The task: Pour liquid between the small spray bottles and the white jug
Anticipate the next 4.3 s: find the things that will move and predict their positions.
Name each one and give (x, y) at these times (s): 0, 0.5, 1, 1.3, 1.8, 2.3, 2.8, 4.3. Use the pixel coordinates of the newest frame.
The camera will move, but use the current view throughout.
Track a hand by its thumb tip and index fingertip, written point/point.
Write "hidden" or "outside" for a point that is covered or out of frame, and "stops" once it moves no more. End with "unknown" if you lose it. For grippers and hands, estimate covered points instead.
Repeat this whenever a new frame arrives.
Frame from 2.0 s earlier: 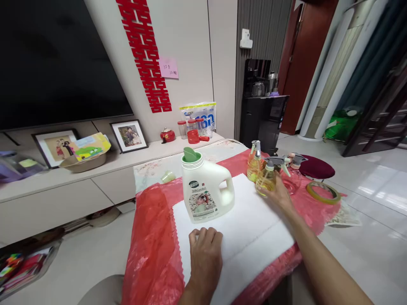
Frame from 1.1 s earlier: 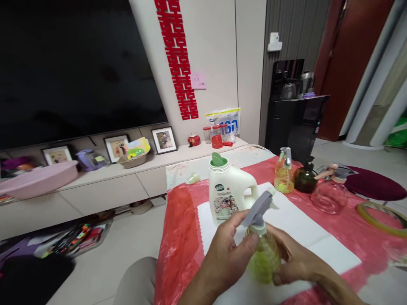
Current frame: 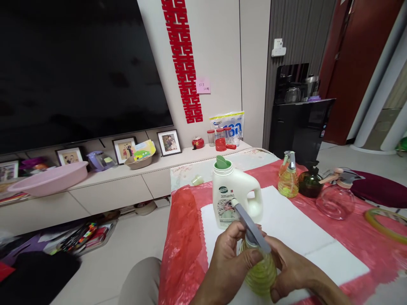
yellow ribbed spray bottle: (261, 273) (259, 275) (249, 269) (258, 256) (268, 240) (288, 196) (264, 162) (248, 155)
grey spray head with tube: (252, 229) (248, 232) (186, 206) (165, 203) (202, 200) (207, 203) stops
left hand: (265, 253)/(258, 230) (258, 258)/(257, 230) (206, 215)/(201, 206) (181, 203)/(178, 201) (209, 206)/(205, 203) (205, 216)/(209, 206) (211, 216)/(208, 206) (211, 216)/(209, 207)
right hand: outside/(238, 236) outside/(233, 239) outside/(231, 244) (278, 287)/(243, 229) (284, 255)/(257, 211) (285, 210)/(287, 177) (257, 174)/(256, 146) (254, 162)/(240, 143)

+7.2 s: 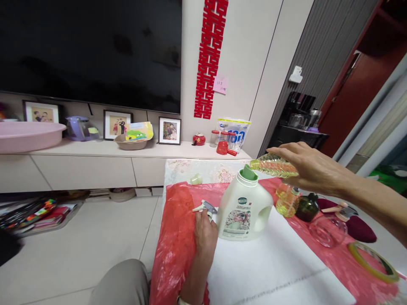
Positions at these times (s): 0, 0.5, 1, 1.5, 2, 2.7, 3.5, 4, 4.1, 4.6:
yellow ribbed spray bottle: (275, 167) (275, 166) (275, 165) (274, 164) (273, 162) (272, 160) (270, 157) (269, 155) stops
grey spray head with tube: (209, 208) (209, 208) (209, 208) (209, 208) (209, 208) (209, 208) (207, 208) (204, 204) (204, 203) (201, 202)
right hand: (286, 173)/(267, 151) (287, 172)/(267, 151) (286, 169)/(265, 150) (288, 168)/(265, 149) (287, 165)/(264, 148) (287, 163)/(263, 148) (281, 155)/(259, 145) (281, 152)/(259, 146) (281, 152)/(260, 146) (285, 151)/(262, 144)

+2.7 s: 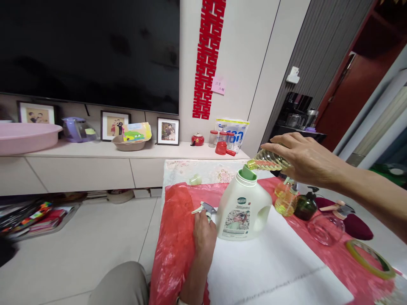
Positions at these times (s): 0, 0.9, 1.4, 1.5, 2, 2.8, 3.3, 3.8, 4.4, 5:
yellow ribbed spray bottle: (270, 160) (268, 156) (267, 155) (267, 155) (268, 153) (294, 206) (274, 273) (265, 279) (267, 289) (254, 290)
grey spray head with tube: (208, 208) (206, 208) (203, 204) (203, 203) (200, 203) (193, 202) (194, 201) (221, 232) (226, 241) (214, 234)
right hand: (286, 162)/(262, 148) (280, 154)/(258, 145) (279, 152)/(258, 146) (279, 152)/(258, 146) (283, 151)/(260, 144) (290, 223)/(282, 182) (272, 292)/(270, 243) (263, 297)/(264, 245) (269, 304)/(262, 252) (275, 289)/(265, 253)

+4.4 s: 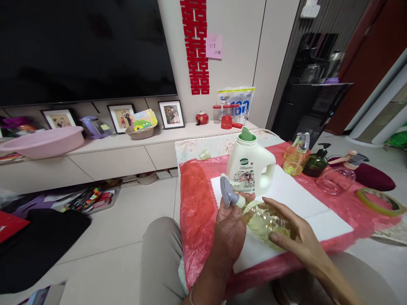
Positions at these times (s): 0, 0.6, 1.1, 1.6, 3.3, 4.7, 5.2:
yellow ribbed spray bottle: (266, 222) (254, 223) (251, 223) (226, 210) (220, 158) stops
grey spray head with tube: (229, 192) (220, 189) (216, 189) (200, 177) (218, 140) stops
yellow ribbed spray bottle: (294, 162) (294, 162) (294, 162) (294, 162) (292, 157) (266, 243) (278, 207)
grey spray head with pale green trigger: (306, 141) (306, 141) (306, 141) (306, 141) (301, 139) (296, 209) (266, 179)
left hand: (241, 206)/(237, 193) (230, 199)/(227, 192) (224, 197)/(220, 190) (212, 184)/(204, 179) (214, 172)/(209, 163) (288, 243)/(271, 209) (274, 211)/(262, 194)
right hand: (267, 231)/(263, 200) (273, 223)/(268, 202) (266, 230)/(263, 206) (261, 236)/(253, 212) (282, 162)/(304, 154) (267, 238)/(247, 215) unknown

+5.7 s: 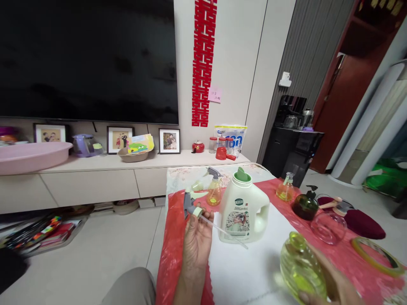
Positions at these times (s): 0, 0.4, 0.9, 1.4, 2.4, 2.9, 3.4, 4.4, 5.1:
yellow ribbed spray bottle: (286, 220) (291, 193) (268, 175) (265, 173) (261, 171) (262, 170) (264, 169) (265, 167) (265, 166)
grey spray head with pale green trigger: (191, 207) (200, 209) (201, 211) stops
left hand: (195, 211)/(196, 208) (205, 219)/(203, 213) (207, 220)/(205, 215) (209, 221)/(206, 220) (210, 221)/(207, 217) (210, 222)/(207, 220) stops

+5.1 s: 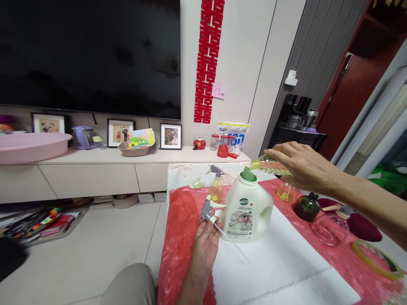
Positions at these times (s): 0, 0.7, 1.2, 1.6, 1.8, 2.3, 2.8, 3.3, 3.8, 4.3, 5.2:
yellow ribbed spray bottle: (272, 166) (272, 165) (271, 164) (271, 164) (270, 163) (270, 162) (270, 159) (270, 156) (270, 155) (270, 166) (285, 271)
right hand: (286, 169)/(265, 153) (286, 168)/(264, 153) (282, 165)/(262, 153) (281, 162)/(262, 153) (280, 161)/(262, 153) (279, 161)/(261, 153) (277, 158)/(258, 153) (276, 158)/(257, 154) (272, 158)/(256, 155) (282, 168)/(264, 154) (289, 284)/(277, 243)

